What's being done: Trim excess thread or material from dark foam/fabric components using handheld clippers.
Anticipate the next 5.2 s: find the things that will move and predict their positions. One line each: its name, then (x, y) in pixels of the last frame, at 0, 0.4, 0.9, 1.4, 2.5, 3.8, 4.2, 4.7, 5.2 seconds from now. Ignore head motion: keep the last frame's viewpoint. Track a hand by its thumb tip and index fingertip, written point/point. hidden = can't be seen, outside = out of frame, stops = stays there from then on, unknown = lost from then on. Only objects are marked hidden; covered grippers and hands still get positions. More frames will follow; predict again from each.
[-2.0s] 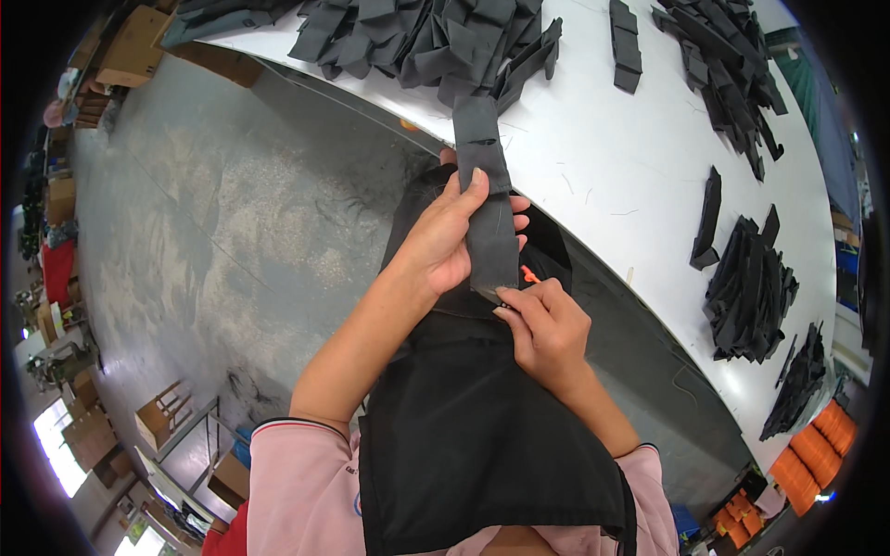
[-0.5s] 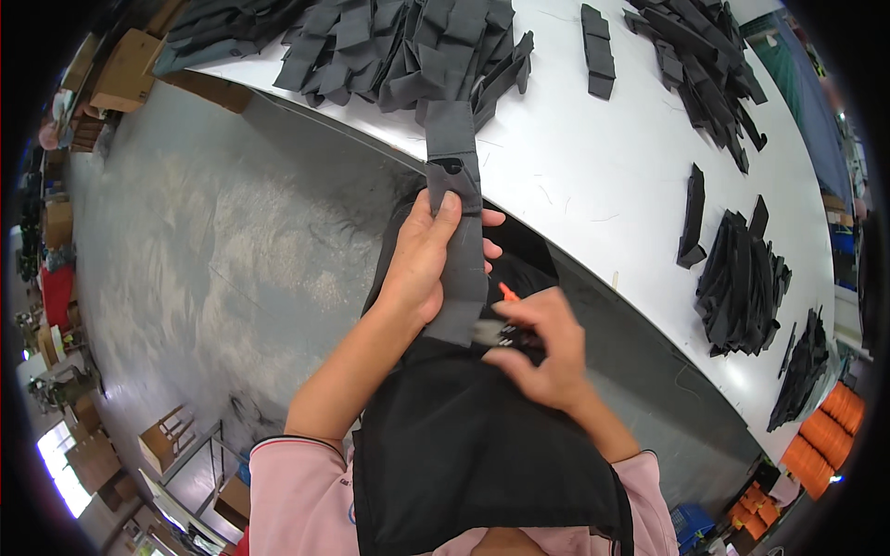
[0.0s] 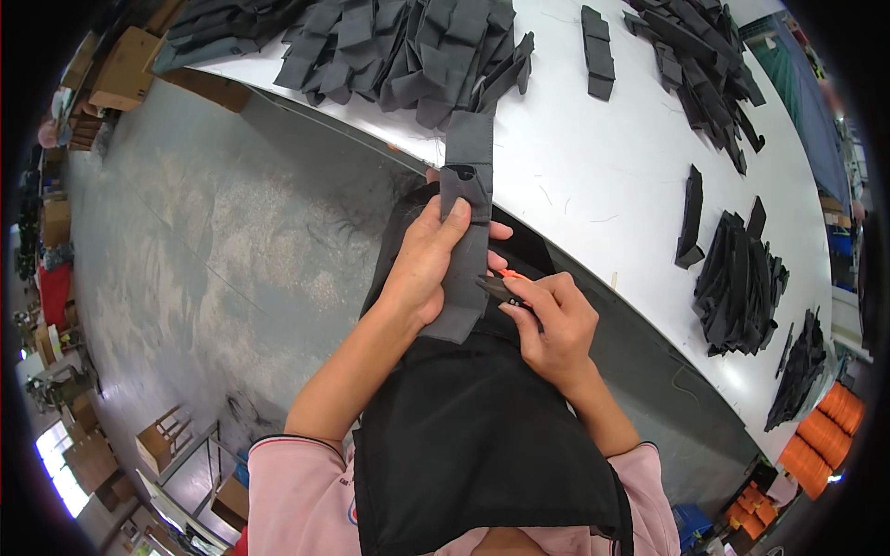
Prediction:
thread clippers with orange tie: (506, 292) (509, 298) (484, 295) (515, 279) (540, 291) (518, 284) (530, 266) (522, 307) (557, 288)
dark gray segmented fabric strap: (464, 229) (471, 231) (469, 227) (476, 243) (461, 304) (462, 307) (466, 298) (487, 249) (478, 258)
left hand: (462, 195)/(479, 204) (470, 202)/(482, 210) (466, 201)/(479, 207) (460, 207)/(493, 230) (472, 278)/(469, 266) (485, 290)/(479, 271) (479, 253)/(467, 258) (450, 220)/(459, 219) (479, 263)/(470, 275)
right hand: (509, 303)/(514, 282) (514, 310)/(517, 290) (489, 306)/(491, 290) (499, 289)/(507, 244) (521, 285)/(530, 267) (513, 290)/(523, 274) (523, 279)/(530, 265) (506, 301)/(502, 284) (538, 294)/(555, 269)

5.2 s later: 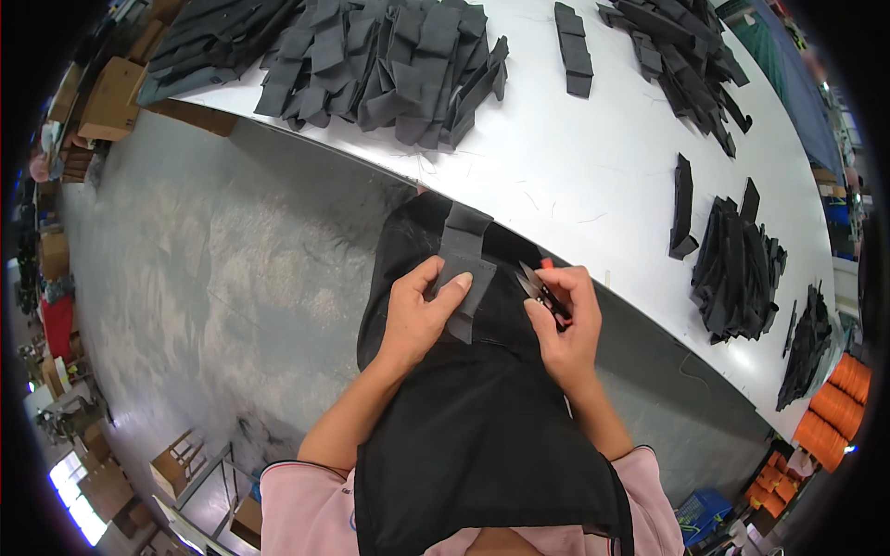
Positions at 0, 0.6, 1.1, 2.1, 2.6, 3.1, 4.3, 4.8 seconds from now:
thread clippers with orange tie: (545, 295) (532, 301) (519, 277) (523, 292) (511, 315) (520, 309) (550, 300) (528, 259)
dark gray segmented fabric strap: (464, 271) (468, 276) (468, 274) (484, 297) (480, 297) (485, 292) (486, 298) (494, 306)
left hand: (465, 277)/(458, 289) (474, 292)/(460, 300) (479, 294)/(464, 300) (484, 318)/(471, 321) (481, 318)/(467, 318) (490, 319)/(479, 316) (491, 320)/(470, 322) (499, 299)/(506, 295)
right hand: (526, 302)/(541, 276) (524, 301)/(530, 286) (506, 286)/(512, 267) (528, 304)/(526, 277) (517, 300)/(502, 290) (521, 318)/(521, 291) (539, 313)/(536, 286) (506, 254)/(504, 269)

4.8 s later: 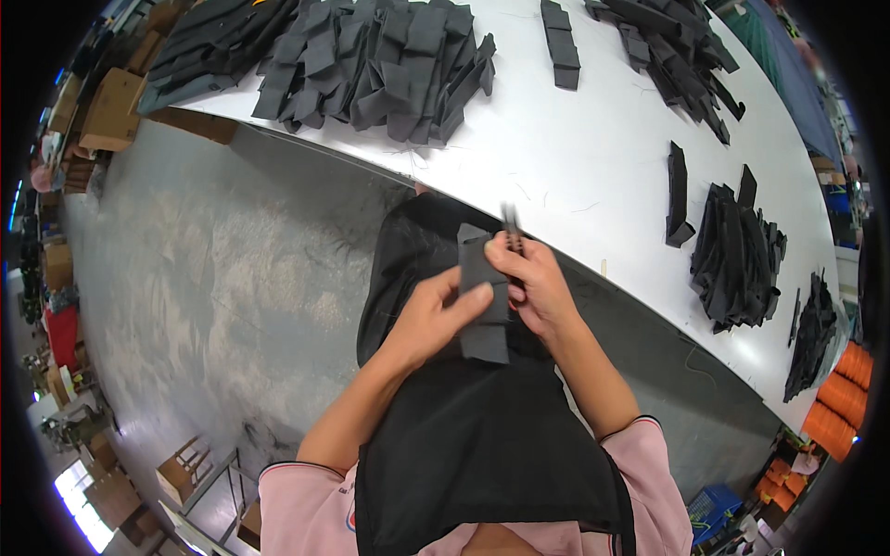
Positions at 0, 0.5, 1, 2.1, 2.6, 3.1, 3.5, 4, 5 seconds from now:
thread clippers with orange tie: (515, 247) (513, 306) (512, 312) (511, 306) (488, 312) (498, 315) (524, 319) (687, 207) (524, 215)
dark gray segmented fabric strap: (483, 295) (454, 282) (454, 282) (457, 281) (461, 284) (466, 290) (473, 267) (316, 30) (351, 69)
dark fabric strap with black fastener strip: (677, 195) (677, 195) (677, 195) (677, 195) (677, 195) (677, 195) (677, 195) (673, 184) (501, 174)
left hand: (487, 287)/(495, 285) (452, 256)/(463, 267) (452, 256)/(466, 268) (453, 252)/(466, 270) (457, 255)/(471, 276) (464, 260)/(475, 282) (454, 247)/(470, 258) (319, 62)/(314, 29) (514, 195)/(517, 187)
right hand: (492, 243)/(492, 259) (505, 313)/(509, 293) (507, 318)/(509, 298) (507, 311)/(511, 295) (488, 317)/(490, 298) (493, 323)/(503, 307) (502, 330)/(513, 294) (677, 203)/(688, 200) (515, 214)/(522, 196)

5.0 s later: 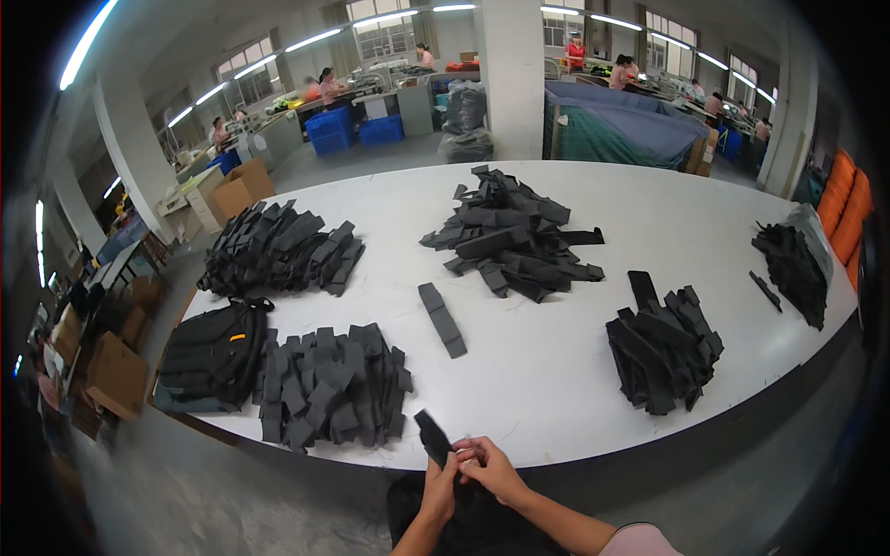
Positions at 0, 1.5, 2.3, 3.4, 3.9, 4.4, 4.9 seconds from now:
thread clippers with orange tie: (466, 460) (478, 476) (466, 488) (467, 512) (467, 520) (471, 511) (465, 523)
dark fabric strap with black fastener strip: (437, 443) (445, 498) (443, 509) (447, 537) stops
left hand: (451, 452)/(456, 444) (423, 473)/(443, 482) (427, 478)/(446, 491) (454, 500)/(465, 514) stops
right hand: (458, 463)/(461, 448) (467, 488)/(468, 468) (467, 493)/(457, 479) (477, 523)/(462, 514) (482, 516)/(468, 512) (477, 523)/(463, 512) (478, 523)/(461, 516)

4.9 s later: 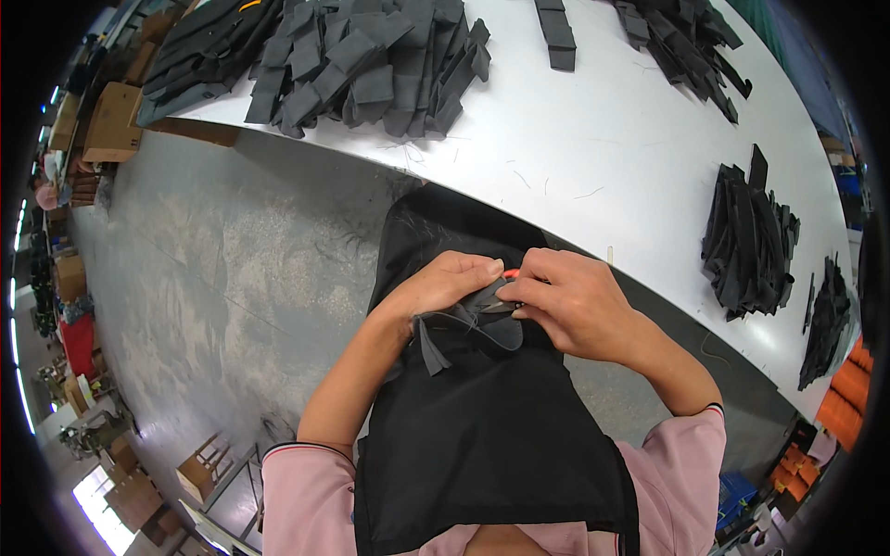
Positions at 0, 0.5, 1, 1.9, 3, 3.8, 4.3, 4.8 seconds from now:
thread clippers with orange tie: (506, 306) (506, 310) (528, 323) (506, 271) (506, 252) (483, 312) (479, 309) (500, 298)
dark fabric strap with black fastener strip: (467, 321) (466, 322) (510, 264) (471, 223) (457, 216) (439, 228) (440, 229) (441, 213)
left hand: (500, 262)/(506, 290) (500, 262)/(513, 287) (503, 259)/(502, 227) (479, 262)/(458, 222) (460, 219)/(487, 212) (402, 199)/(458, 179) (406, 202)/(460, 183) (410, 204)/(466, 187)
right hand: (522, 312)/(508, 294) (521, 314)/(517, 300) (525, 306)/(518, 291) (519, 289)/(515, 261) (485, 259)/(497, 233) (481, 318)/(484, 296) (474, 317)/(480, 295) (495, 299)/(503, 280)

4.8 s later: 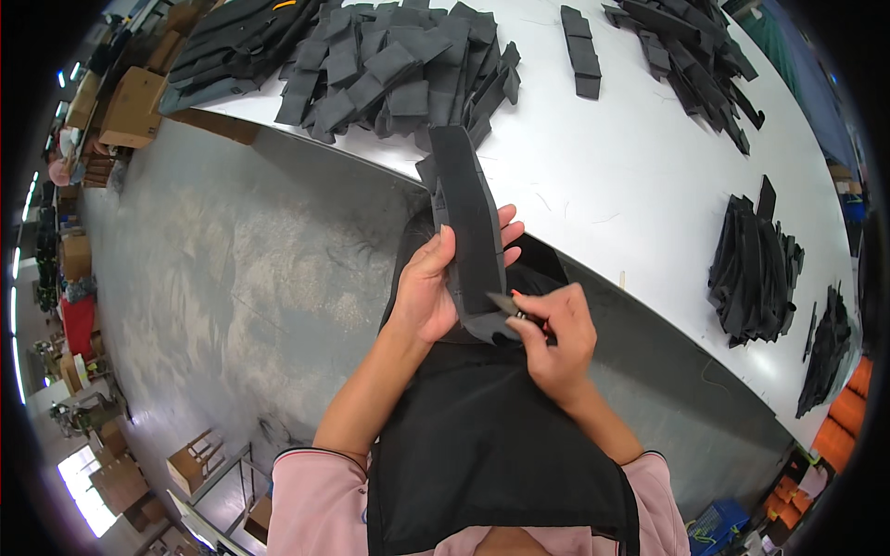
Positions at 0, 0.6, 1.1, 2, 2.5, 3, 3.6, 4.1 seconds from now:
thread clippers with orange tie: (520, 314) (512, 289) (530, 289) (523, 302) (531, 309) (487, 307) (480, 308) (493, 303)
dark fabric strap with black fastener strip: (469, 229) (473, 231) (471, 240) (473, 249) (476, 254) (469, 255) (474, 258) (478, 250)
left hand: (441, 219)/(493, 206) (449, 225)/(492, 217) (445, 230)/(477, 226) (453, 243)/(479, 243) (456, 245)/(478, 249) (477, 264)/(471, 284) (486, 269)/(477, 287) (465, 246)/(493, 267)
right hand: (514, 315)/(524, 298) (517, 292)/(523, 276) (520, 295)/(532, 274) (513, 307)/(524, 286) (522, 311)/(532, 296) (485, 312)/(492, 292) (481, 310)/(483, 294) (476, 310)/(489, 276)

